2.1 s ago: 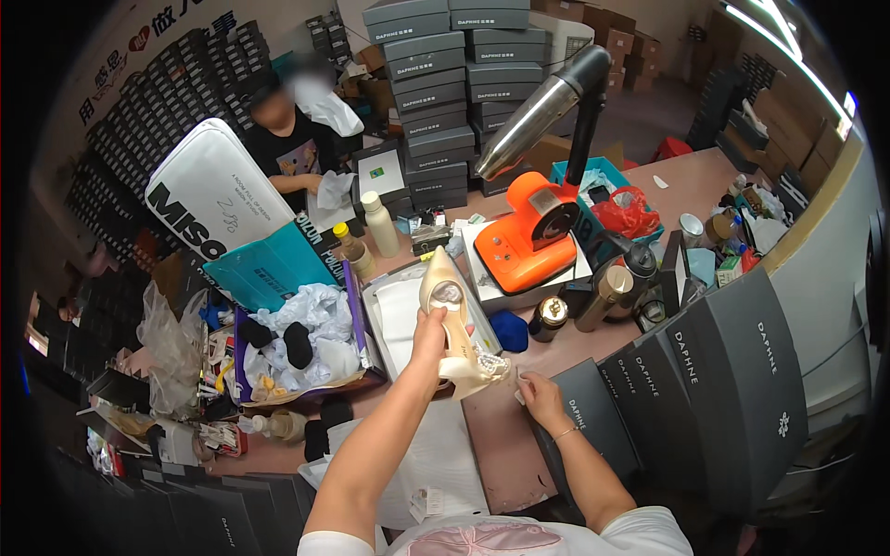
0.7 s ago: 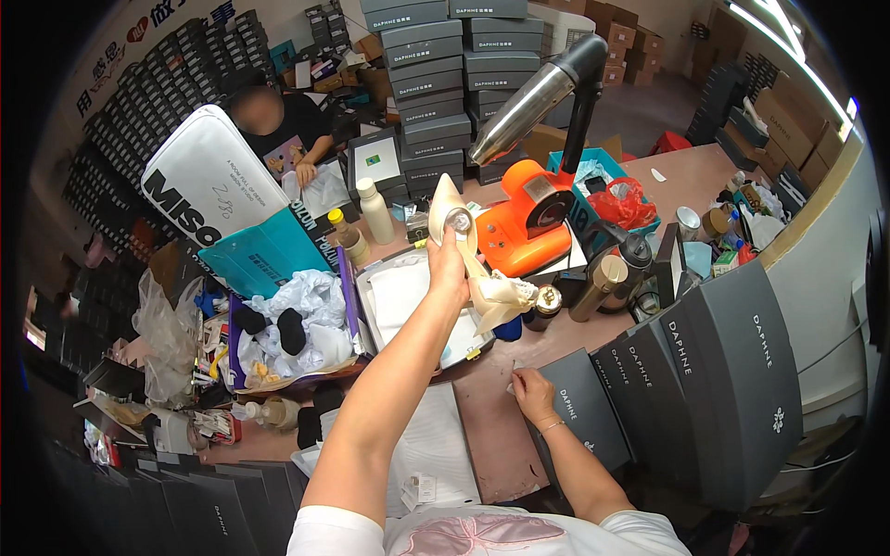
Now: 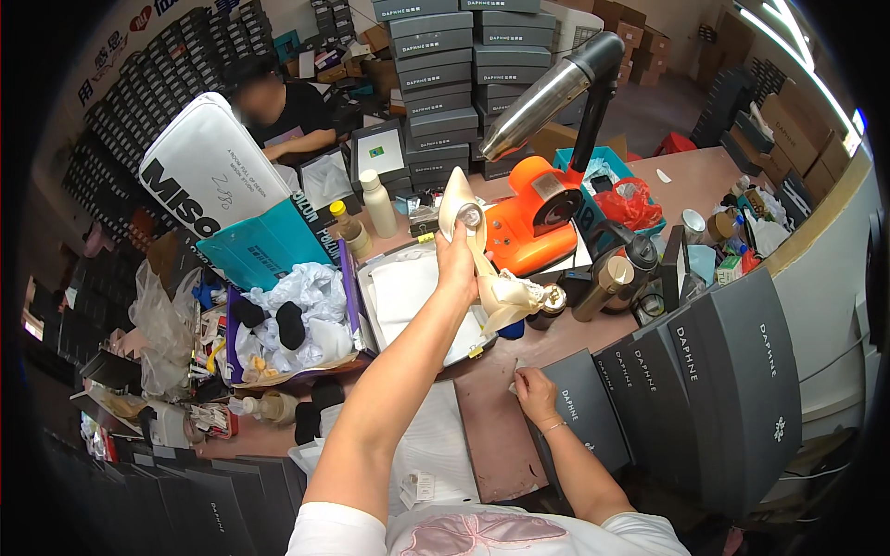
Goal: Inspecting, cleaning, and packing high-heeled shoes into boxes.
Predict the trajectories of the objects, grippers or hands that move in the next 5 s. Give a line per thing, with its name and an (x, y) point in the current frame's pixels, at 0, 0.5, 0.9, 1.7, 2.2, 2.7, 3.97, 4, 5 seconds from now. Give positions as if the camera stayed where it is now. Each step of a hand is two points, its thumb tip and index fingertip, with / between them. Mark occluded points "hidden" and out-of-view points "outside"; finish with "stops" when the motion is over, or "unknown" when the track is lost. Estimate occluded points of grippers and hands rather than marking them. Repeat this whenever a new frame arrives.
left hand: (457, 218)/(457, 220) (456, 216)/(456, 218) (460, 216)/(464, 217) (458, 217)/(464, 219) (453, 215)/(453, 216) (456, 216)/(453, 217) (458, 217)/(450, 216) (458, 216)/(451, 216) (461, 220)/(480, 223)

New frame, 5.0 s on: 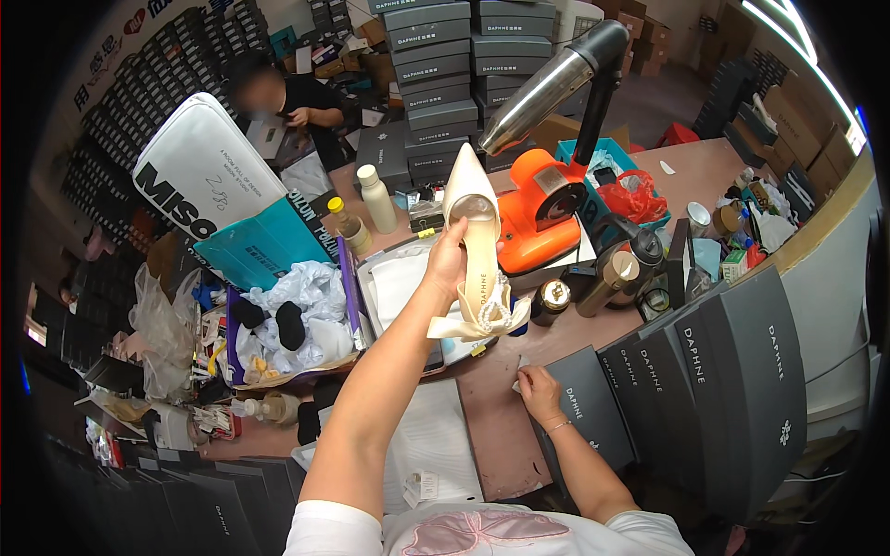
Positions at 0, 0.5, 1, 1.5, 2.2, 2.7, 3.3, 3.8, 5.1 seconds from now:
cream satin high-heeled shoe: (478, 247) (477, 247) (478, 240) (476, 243) (394, 492) (392, 550) outside outside outside
small white cleaning cloth: (519, 384) (518, 384) (520, 384) (519, 385) (489, 428) (439, 486) (421, 521) (401, 525) (400, 520)
left hand: (462, 216)/(482, 219) (459, 216)/(486, 221) (456, 208)/(489, 213) (458, 209)/(488, 210) (397, 463)/(416, 462) (414, 528)/(408, 490) (408, 532)/(402, 498) (405, 538)/(398, 505) (412, 545)/(405, 512)
right hand: (522, 373)/(523, 370) (522, 373)/(523, 371) (523, 375)/(524, 372) (523, 375)/(524, 372) (477, 409)/(470, 397) (428, 473)/(427, 468) (421, 515)/(412, 508) (412, 532)/(397, 522) (412, 534)/(400, 528)

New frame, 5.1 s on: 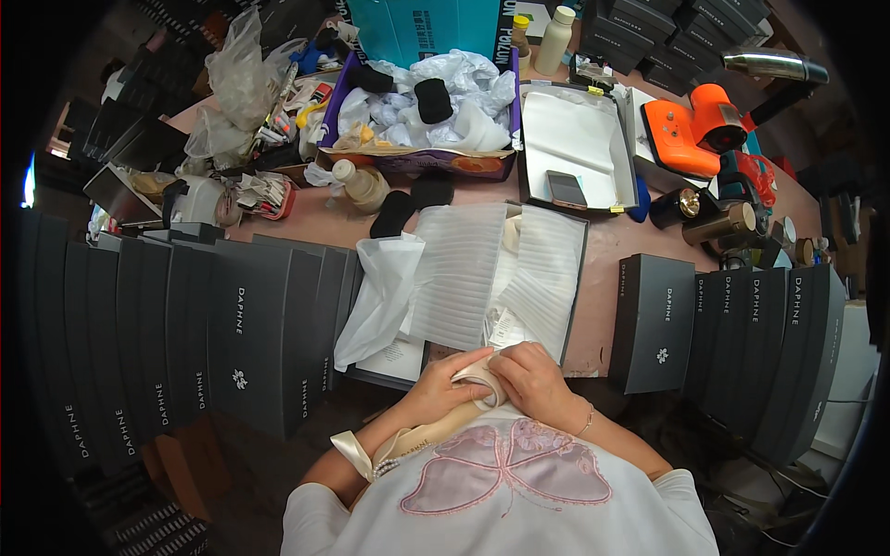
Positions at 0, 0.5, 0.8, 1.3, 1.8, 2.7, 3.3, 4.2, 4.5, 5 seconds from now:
cream satin high-heeled shoe: (442, 424) (419, 400) (409, 397) (416, 386) (418, 390) (421, 408) (447, 416) (440, 418) (442, 408) (440, 417)
small white cleaning cloth: (495, 357) (470, 301) (396, 220) (384, 215) (421, 187) (463, 251) (500, 382) (495, 392) (494, 395) (502, 380)
small clear plastic bottle: (355, 181) (355, 181) (355, 181) (350, 186) (400, 166) (356, 185) stops
left hand: (488, 395)/(491, 352) (444, 379)/(432, 332) (429, 372)/(417, 331) (431, 359)/(422, 324) (436, 363)/(426, 323) (448, 383)/(446, 338) (491, 392)/(499, 347) (488, 395)/(495, 353) (480, 391)/(485, 347) (488, 394)/(495, 345)
right hand: (499, 380)/(494, 367) (462, 273)/(462, 271) (371, 187)/(369, 178) (361, 193)/(350, 171) (434, 150)/(448, 139) (506, 276)/(504, 273) (508, 396)/(502, 378) (496, 387)/(495, 378) (500, 397)/(500, 386) (513, 389)/(513, 377)

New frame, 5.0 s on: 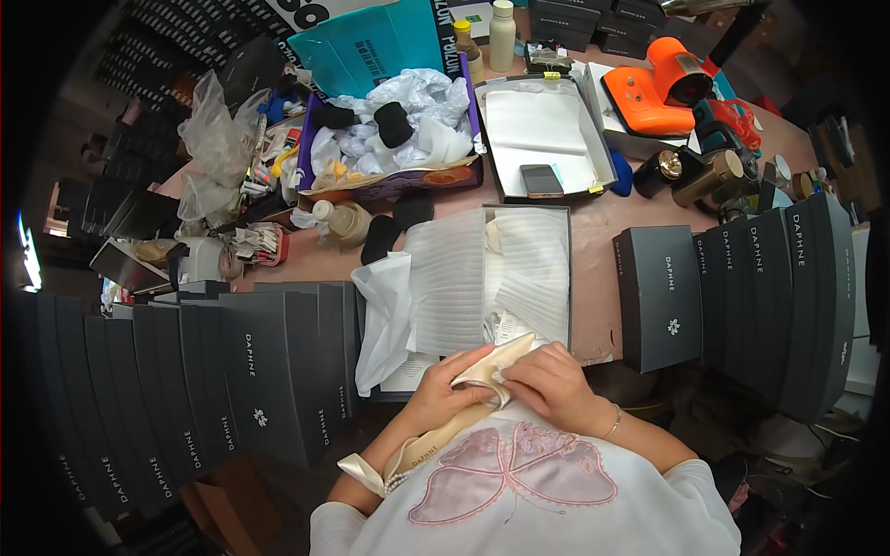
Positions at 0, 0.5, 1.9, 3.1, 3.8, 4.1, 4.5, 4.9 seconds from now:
left hand: (491, 395)/(491, 345) (497, 403)/(499, 357) (499, 406)/(500, 359) (500, 408)/(504, 361) (501, 408)/(503, 363) (499, 409)/(501, 363) (502, 404)/(505, 359) (503, 410)/(510, 363)
right hand: (512, 386)/(509, 375) (503, 388)/(496, 378) (503, 385)/(497, 377) (499, 394)/(495, 385) (513, 407)/(506, 400) (512, 405)/(506, 399) (506, 398)/(498, 391) (507, 400)/(499, 392)

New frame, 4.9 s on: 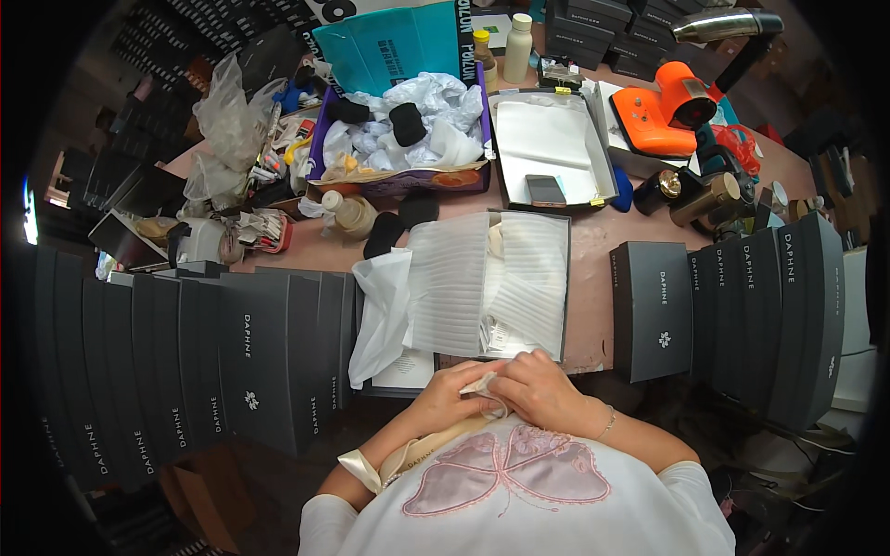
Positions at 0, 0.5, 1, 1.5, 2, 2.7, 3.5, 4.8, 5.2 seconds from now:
cream satin high-heeled shoe: (445, 432) (442, 430) (446, 429) (443, 426) (453, 417) (444, 427) (445, 429) (412, 363) (407, 354)
small white cleaning cloth: (489, 379) (497, 372) (499, 394) (508, 387) (518, 380) (493, 372) hidden (455, 268) (349, 205)
left hand: (495, 407)/(504, 362) (494, 401)/(499, 354) (490, 403)/(495, 359) (493, 400)/(496, 355) (490, 398)/(491, 351) (492, 400)/(496, 354) (493, 400)/(498, 356) (422, 325)/(414, 298) (405, 315)/(403, 294)
right hand: (500, 397)/(493, 388) (510, 388)/(503, 376) (504, 400)/(499, 389) (499, 389)/(498, 379) (528, 389)/(526, 382) (502, 393)/(499, 380) (501, 391)/(496, 385) (448, 258)/(447, 252) (343, 202)/(339, 196)

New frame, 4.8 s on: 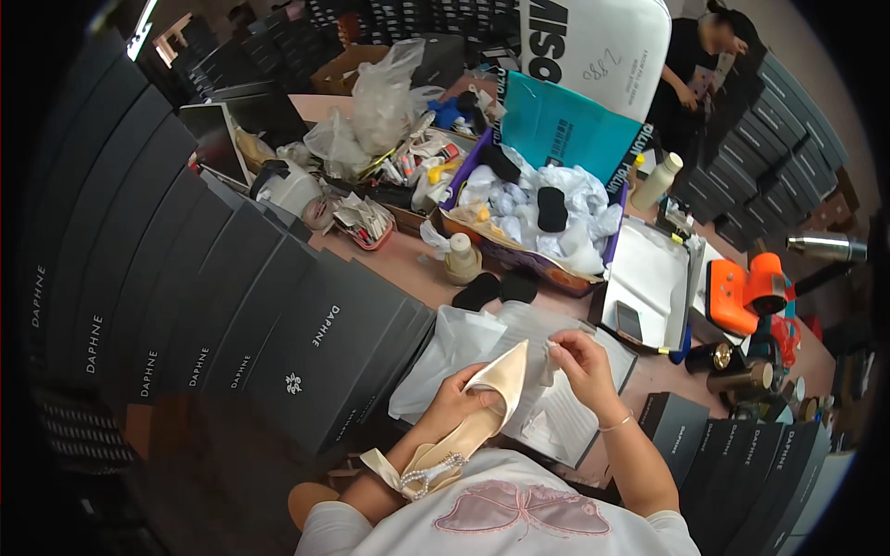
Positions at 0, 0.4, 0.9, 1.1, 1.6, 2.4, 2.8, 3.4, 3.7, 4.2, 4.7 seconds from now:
cream satin high-heeled shoe: (470, 424) (466, 413) (456, 418) (453, 424) (459, 467) (484, 478) (473, 485) (479, 492) (468, 492) stops
small white cleaning cloth: (551, 364) (471, 254) (484, 290) (505, 261) (461, 259) (558, 468) hidden hidden hidden hidden hidden
small clear plastic bottle: (462, 256) (458, 256) (463, 256) (497, 247) (461, 253) stops
left hand: (498, 398)/(496, 369) (485, 381)/(484, 359) (481, 387)/(477, 355) (479, 396)/(476, 360) (490, 452)/(495, 416) (531, 472)/(553, 435) (524, 473)/(543, 437) (520, 480)/(531, 443) (525, 476)/(538, 441) (517, 482)/(532, 446) (517, 483)/(535, 446)
right hand: (550, 354)/(549, 347) (466, 248)/(465, 241) (469, 259)/(474, 237) (532, 243)/(545, 236) (455, 251)/(454, 239) (560, 478)/(564, 469) (540, 475)/(544, 466) (533, 465)/(531, 463) (530, 467)/(529, 460) (527, 478)/(529, 468) (534, 486)/(535, 480)

